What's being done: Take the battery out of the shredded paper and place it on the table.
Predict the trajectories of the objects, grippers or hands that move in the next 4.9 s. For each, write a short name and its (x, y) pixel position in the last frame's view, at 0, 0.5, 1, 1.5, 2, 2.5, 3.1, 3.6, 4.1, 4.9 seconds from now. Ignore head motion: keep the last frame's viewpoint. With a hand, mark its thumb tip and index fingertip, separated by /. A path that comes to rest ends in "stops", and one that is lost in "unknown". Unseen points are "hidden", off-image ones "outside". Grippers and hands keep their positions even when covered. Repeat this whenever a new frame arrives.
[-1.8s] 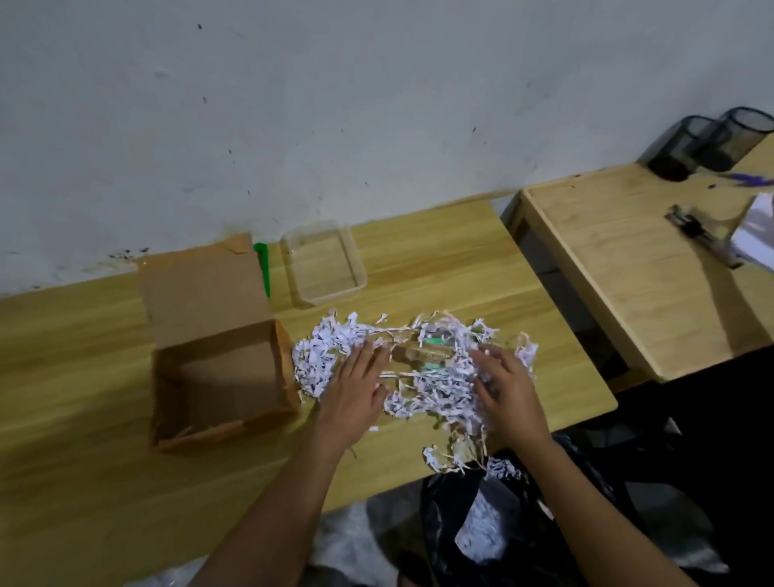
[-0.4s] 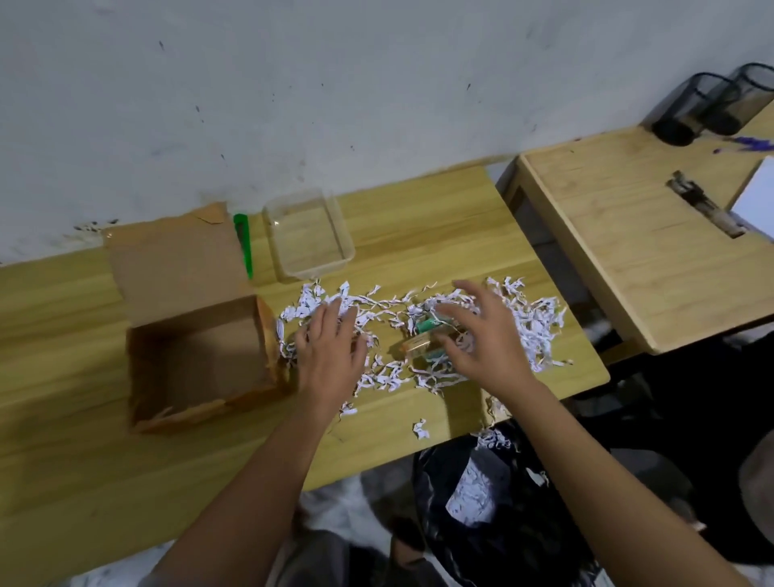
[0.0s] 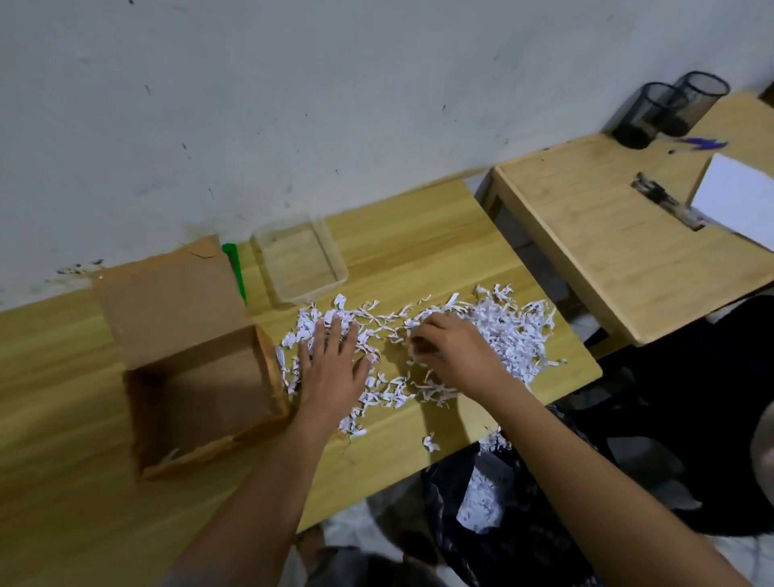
taped bundle of green batteries: (421, 344) (435, 252) (395, 228) (372, 223) stops
left hand: (369, 351)/(353, 318) (368, 335)/(354, 305) (371, 325)/(355, 306) (368, 333)/(356, 316) (372, 330)/(359, 313) (373, 343)/(370, 323) (406, 348)/(401, 316) (410, 358)/(409, 320) (420, 365)/(418, 324) (390, 358)/(378, 320)
right hand: (420, 355)/(410, 330) (445, 242)/(454, 217) (416, 233)/(430, 230) (395, 225)/(405, 234) (429, 289)/(434, 280) (507, 326)/(508, 319) (444, 333)/(445, 312) (436, 340)/(442, 316) (462, 323)/(455, 310) (448, 320)/(453, 305)

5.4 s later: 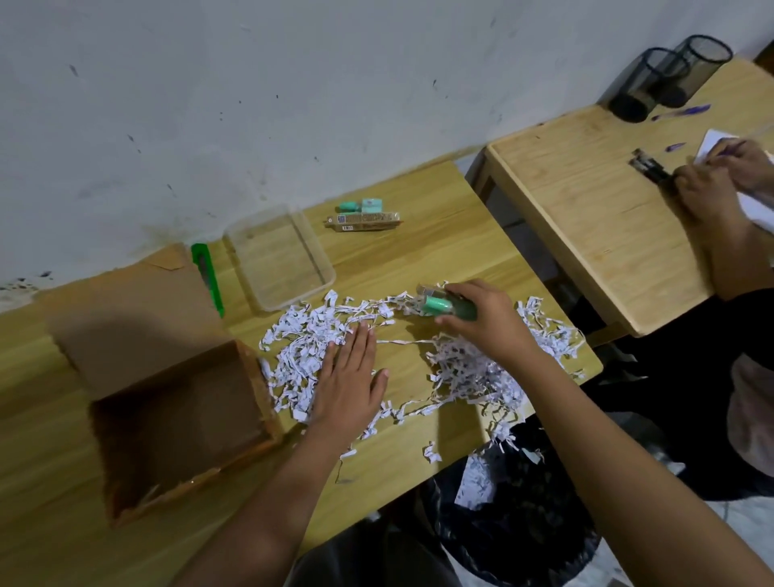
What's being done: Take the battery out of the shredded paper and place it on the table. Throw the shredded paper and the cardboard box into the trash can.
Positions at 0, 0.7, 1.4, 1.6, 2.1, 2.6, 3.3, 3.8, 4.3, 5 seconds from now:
taped bundle of green batteries: (445, 304) (367, 244) (379, 246) stops
pile of white shredded paper: (414, 358) (414, 358) (413, 355) (402, 365) (520, 392) (561, 484) (476, 483) stops
small bunch of paper shreds: hidden hidden hidden hidden (442, 332) (442, 332) (442, 332) (442, 332) (437, 331) (392, 337)
left hand: (386, 368)/(370, 325) (385, 367)/(369, 333) (389, 364)/(344, 312) (381, 366)/(358, 341) (508, 398)/(512, 379) (610, 486)/(603, 463) (600, 466)/(586, 455) (386, 434)/(361, 395) (345, 372)/(307, 348) (365, 337)/(340, 310)
right hand: (436, 322)/(445, 286) (368, 250)/(371, 236) (446, 375)/(485, 311) (437, 407)/(455, 363) (581, 438)/(585, 397) (630, 523)/(652, 511) (633, 462)/(652, 439) (415, 444)/(473, 375) (411, 397)/(458, 325) (388, 369)/(399, 295)

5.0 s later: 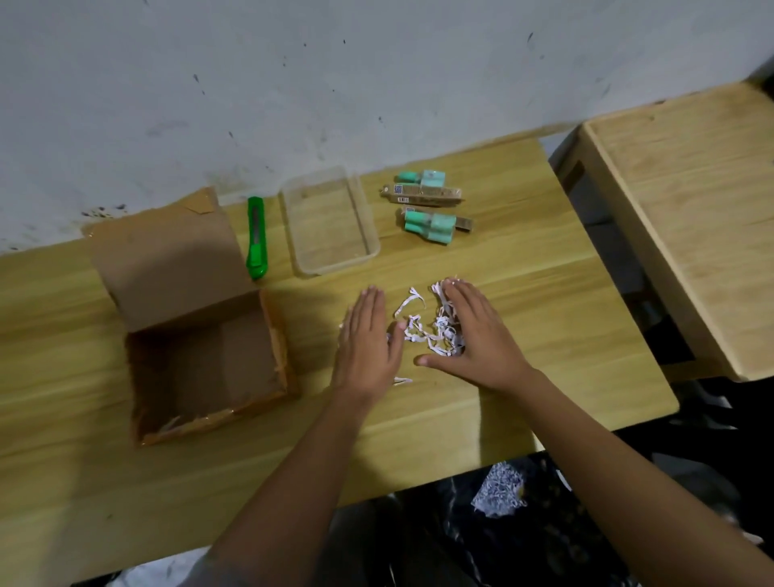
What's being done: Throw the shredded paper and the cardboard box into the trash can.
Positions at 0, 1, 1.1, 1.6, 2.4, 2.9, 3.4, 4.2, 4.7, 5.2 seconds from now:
small bunch of paper shreds: (429, 324) (370, 332) (370, 338) (509, 392) (536, 498) hidden hidden hidden hidden hidden
small white paper scrap: hidden hidden hidden hidden (353, 385) (353, 385) (384, 397) hidden hidden hidden
open brown cardboard box: (193, 317) (193, 317) (193, 317) (193, 317) (193, 317) (193, 317) (193, 317) (193, 317) (199, 319) (380, 289)
left hand: (399, 319)/(378, 286) (340, 371)/(330, 342) (341, 370)/(331, 346) (353, 374)/(335, 350) (369, 433)/(332, 383) (353, 460)/(324, 401) (349, 461)/(322, 405) (392, 408)/(369, 361) (113, 386)/(88, 361) (269, 345)/(276, 300)
right hand: (415, 358)/(444, 281) (354, 367)/(342, 336) (361, 361)/(352, 348) (514, 401)/(506, 391) (600, 522)/(638, 502) (398, 407)/(404, 369) (387, 403)/(379, 395) (567, 482)/(592, 462) (262, 354)/(287, 309) (436, 379)/(451, 341)

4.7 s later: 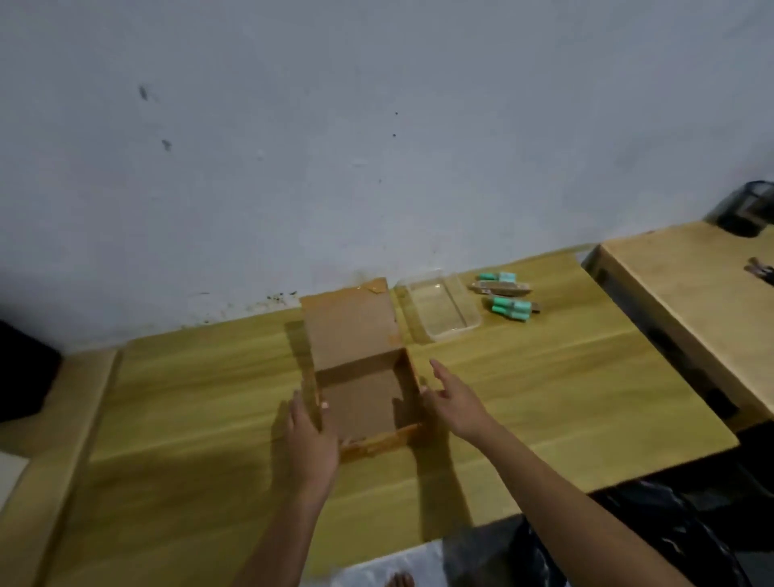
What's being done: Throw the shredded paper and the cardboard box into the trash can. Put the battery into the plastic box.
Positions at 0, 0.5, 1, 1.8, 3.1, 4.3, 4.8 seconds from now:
taped bundle of green batteries: (499, 283) (499, 283) (499, 283) (499, 283) (487, 274) (492, 274) (435, 272)
taped bundle of green batteries: (512, 309) (512, 309) (512, 309) (512, 309) (497, 295) (497, 288) (441, 290)
open brown cardboard box: (360, 367) (507, 337) outside outside hidden hidden hidden
left hand: (328, 402)/(301, 388) (448, 367)/(446, 341) outside (729, 536)/(704, 508) (418, 307)/(405, 287) (422, 301)/(408, 281) (424, 300)/(411, 276)
right hand: (424, 384)/(432, 357) (562, 392)/(565, 369) outside outside (488, 301)/(494, 261) (487, 294)/(500, 263) (435, 296)/(438, 261)

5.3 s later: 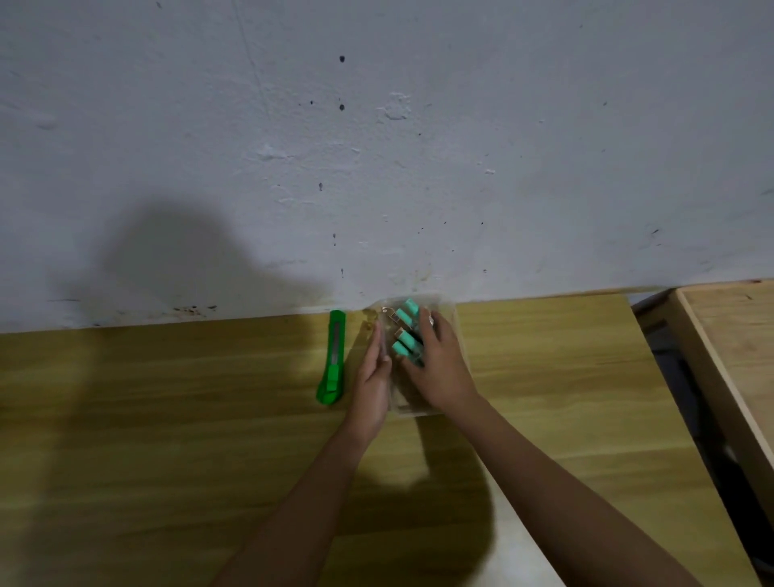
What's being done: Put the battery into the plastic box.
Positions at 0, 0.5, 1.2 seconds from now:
right hand: (396, 353)/(421, 303) (407, 369)/(436, 322) (404, 361)/(434, 317)

